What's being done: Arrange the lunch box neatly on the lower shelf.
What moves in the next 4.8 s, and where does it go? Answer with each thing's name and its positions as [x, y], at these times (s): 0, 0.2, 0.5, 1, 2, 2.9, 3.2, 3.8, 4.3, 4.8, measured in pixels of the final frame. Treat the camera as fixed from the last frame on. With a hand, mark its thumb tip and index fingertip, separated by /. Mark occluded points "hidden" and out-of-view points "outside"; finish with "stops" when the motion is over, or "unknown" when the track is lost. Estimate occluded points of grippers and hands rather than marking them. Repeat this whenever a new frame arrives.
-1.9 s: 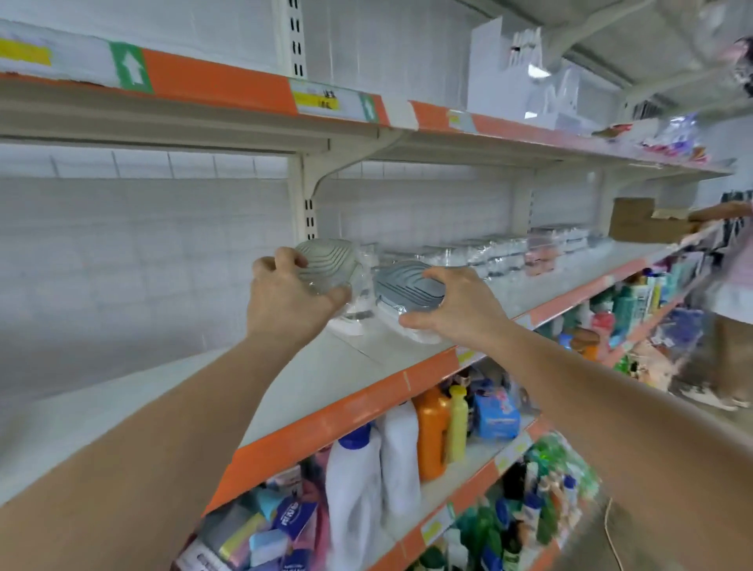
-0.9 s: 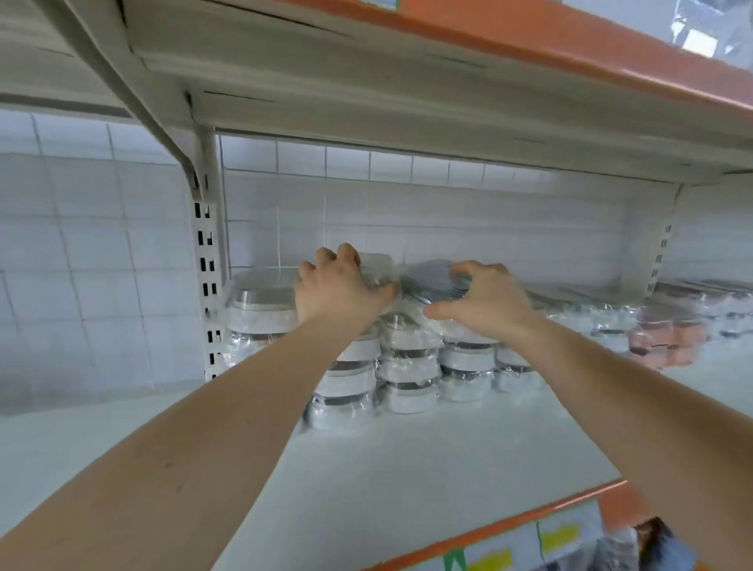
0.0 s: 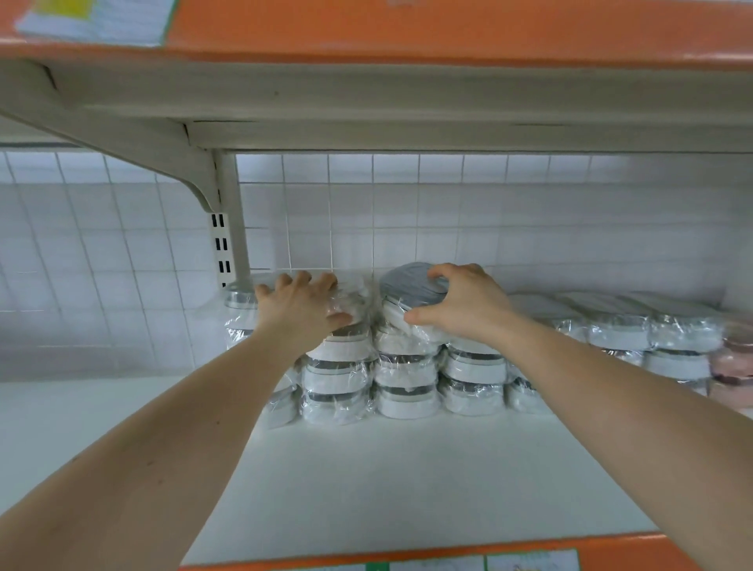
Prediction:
blue-lidded wrapped lunch box: [414, 297] [422, 290] [503, 311] outside outside outside outside outside hidden hidden
left hand: [354, 308]/[333, 280] [368, 315]/[343, 269] [456, 315]/[433, 271] [738, 357]/[688, 305] outside outside outside outside outside outside
right hand: [404, 315]/[423, 269] [410, 311]/[436, 262] [481, 332]/[512, 279] outside outside outside outside outside outside/[728, 414] [225, 493]/[205, 426]

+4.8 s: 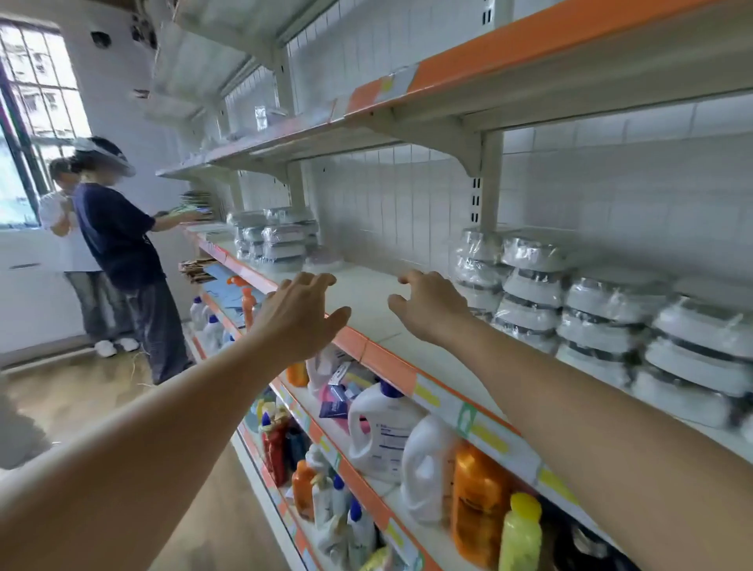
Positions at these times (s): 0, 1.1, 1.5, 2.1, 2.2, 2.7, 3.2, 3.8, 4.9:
purple-lidded wrapped lunch box: [286, 233] [286, 233] [286, 233] [285, 232] [286, 227] [314, 225] [375, 267] outside hidden
purple-lidded wrapped lunch box: hidden [301, 254] [314, 257] [315, 265] [313, 262] [331, 243] [389, 305] hidden hidden
left hand: [350, 306]/[332, 273] [272, 238]/[271, 223] [284, 231]/[281, 216] [288, 232]/[291, 223] [287, 228]/[292, 219] [313, 233]/[324, 216] [368, 286]/[398, 250] outside unknown
right hand: [391, 291]/[400, 272] [296, 253]/[307, 250] [299, 262]/[311, 259] [304, 262]/[330, 255] [304, 256]/[329, 249] [319, 247]/[348, 235] [363, 308]/[419, 299] unknown

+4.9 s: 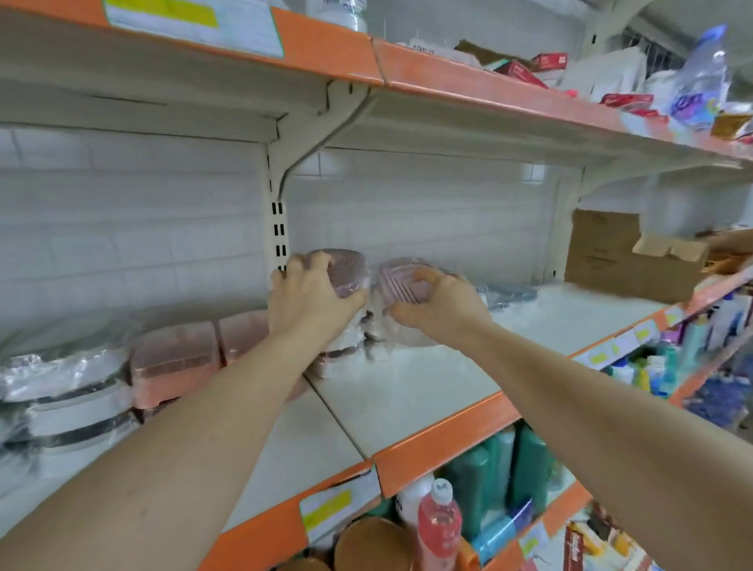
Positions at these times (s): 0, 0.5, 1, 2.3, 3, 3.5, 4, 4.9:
purple-lidded wrapped lunch box: [339, 276] [346, 267] [346, 274] [364, 268] hidden hidden hidden hidden
purple-lidded wrapped lunch box: [407, 292] [389, 257] [384, 267] [408, 264] hidden hidden hidden hidden
left hand: [364, 285]/[329, 257] [378, 267]/[341, 253] [376, 282]/[337, 258] [296, 306]/[245, 268] unknown
right hand: [388, 305]/[410, 270] [372, 268]/[378, 251] [363, 256]/[373, 260] [320, 291]/[307, 264] unknown

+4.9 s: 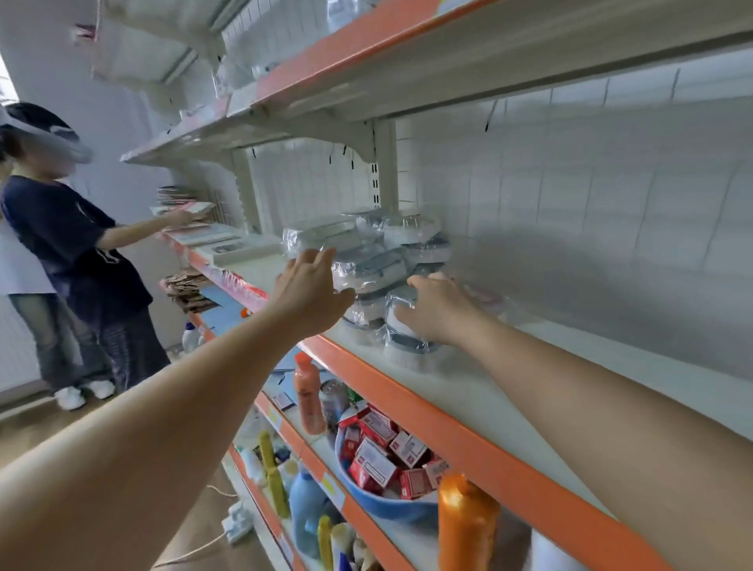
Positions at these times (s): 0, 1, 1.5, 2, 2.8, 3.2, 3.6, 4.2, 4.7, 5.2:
green-lidded wrapped lunch box: [318, 233] [318, 224] [432, 220] hidden hidden hidden hidden hidden hidden hidden
green-lidded wrapped lunch box: [412, 308] [425, 301] [545, 266] hidden hidden hidden hidden hidden hidden hidden
left hand: [352, 284]/[332, 239] [320, 232]/[309, 210] [439, 244]/[435, 195] unknown
right hand: [393, 306]/[411, 282] [397, 284]/[439, 280] [493, 261]/[550, 237] unknown

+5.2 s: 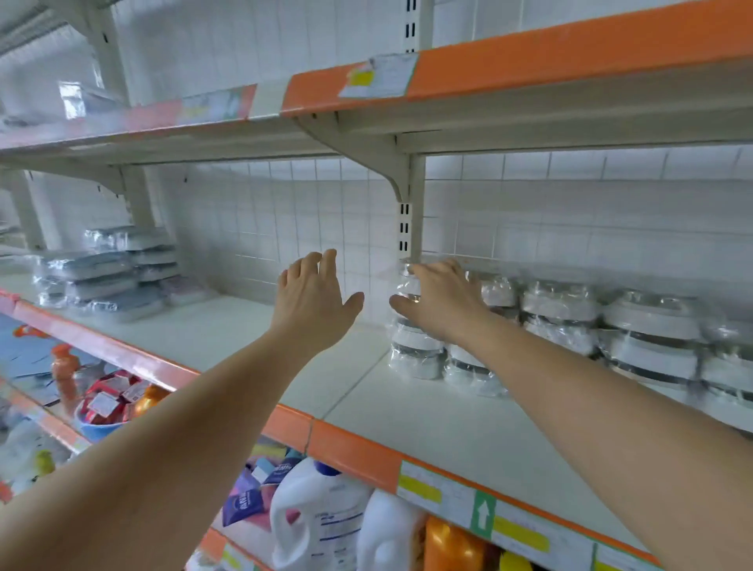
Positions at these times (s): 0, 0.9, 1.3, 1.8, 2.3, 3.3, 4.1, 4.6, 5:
blue-lidded wrapped lunch box: [99, 267] [99, 267] [99, 267] [107, 263] [115, 252] [277, 350] hidden hidden hidden
blue-lidded wrapped lunch box: [129, 306] [129, 306] [129, 306] [130, 305] [143, 279] [372, 469] hidden hidden hidden
left hand: [361, 283]/[332, 239] [18, 308]/[2, 274] [65, 276]/[54, 253] [88, 266]/[87, 255] [89, 259]/[94, 244] [238, 395]/[275, 324] unknown
right hand: [390, 294]/[407, 267] [61, 304]/[92, 282] [92, 298]/[128, 279] [95, 303]/[135, 291] [109, 272]/[143, 265] [240, 439]/[355, 427] unknown

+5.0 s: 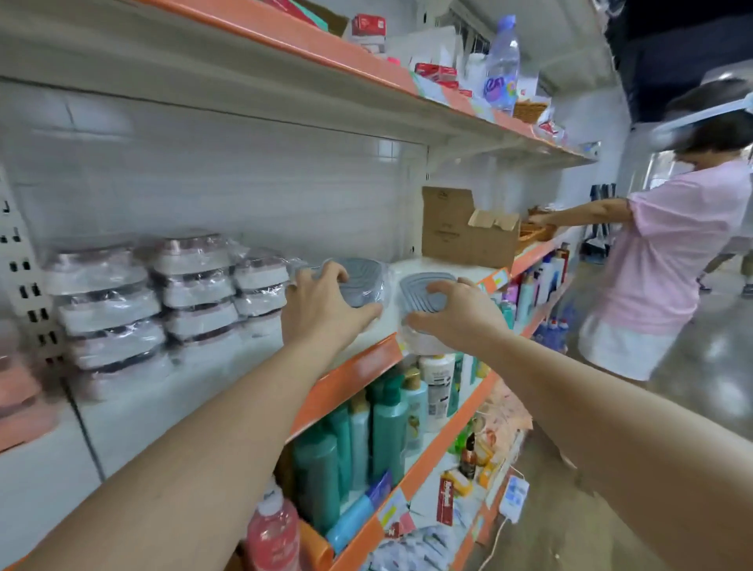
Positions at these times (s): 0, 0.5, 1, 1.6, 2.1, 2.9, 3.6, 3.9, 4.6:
blue-lidded wrapped lunch box: [359, 286] [369, 241] [366, 237] [348, 233] [341, 266] [349, 261] [362, 269] [362, 269] hidden
blue-lidded wrapped lunch box: [427, 303] [413, 254] [391, 266] [389, 265] [389, 265] [389, 265] [389, 265] hidden hidden
left hand: [380, 302]/[347, 275] [382, 246]/[359, 233] [379, 238]/[354, 230] [371, 239]/[344, 224] [334, 276]/[322, 258] [351, 269]/[331, 241] [327, 337]/[257, 303] [200, 479]/outside unknown
right hand: [406, 313]/[424, 283] [407, 252]/[413, 237] [393, 262]/[389, 253] [347, 231]/[339, 235] [349, 248]/[346, 244] [344, 254]/[343, 242] [326, 332]/[299, 302] [215, 444]/[168, 386] unknown

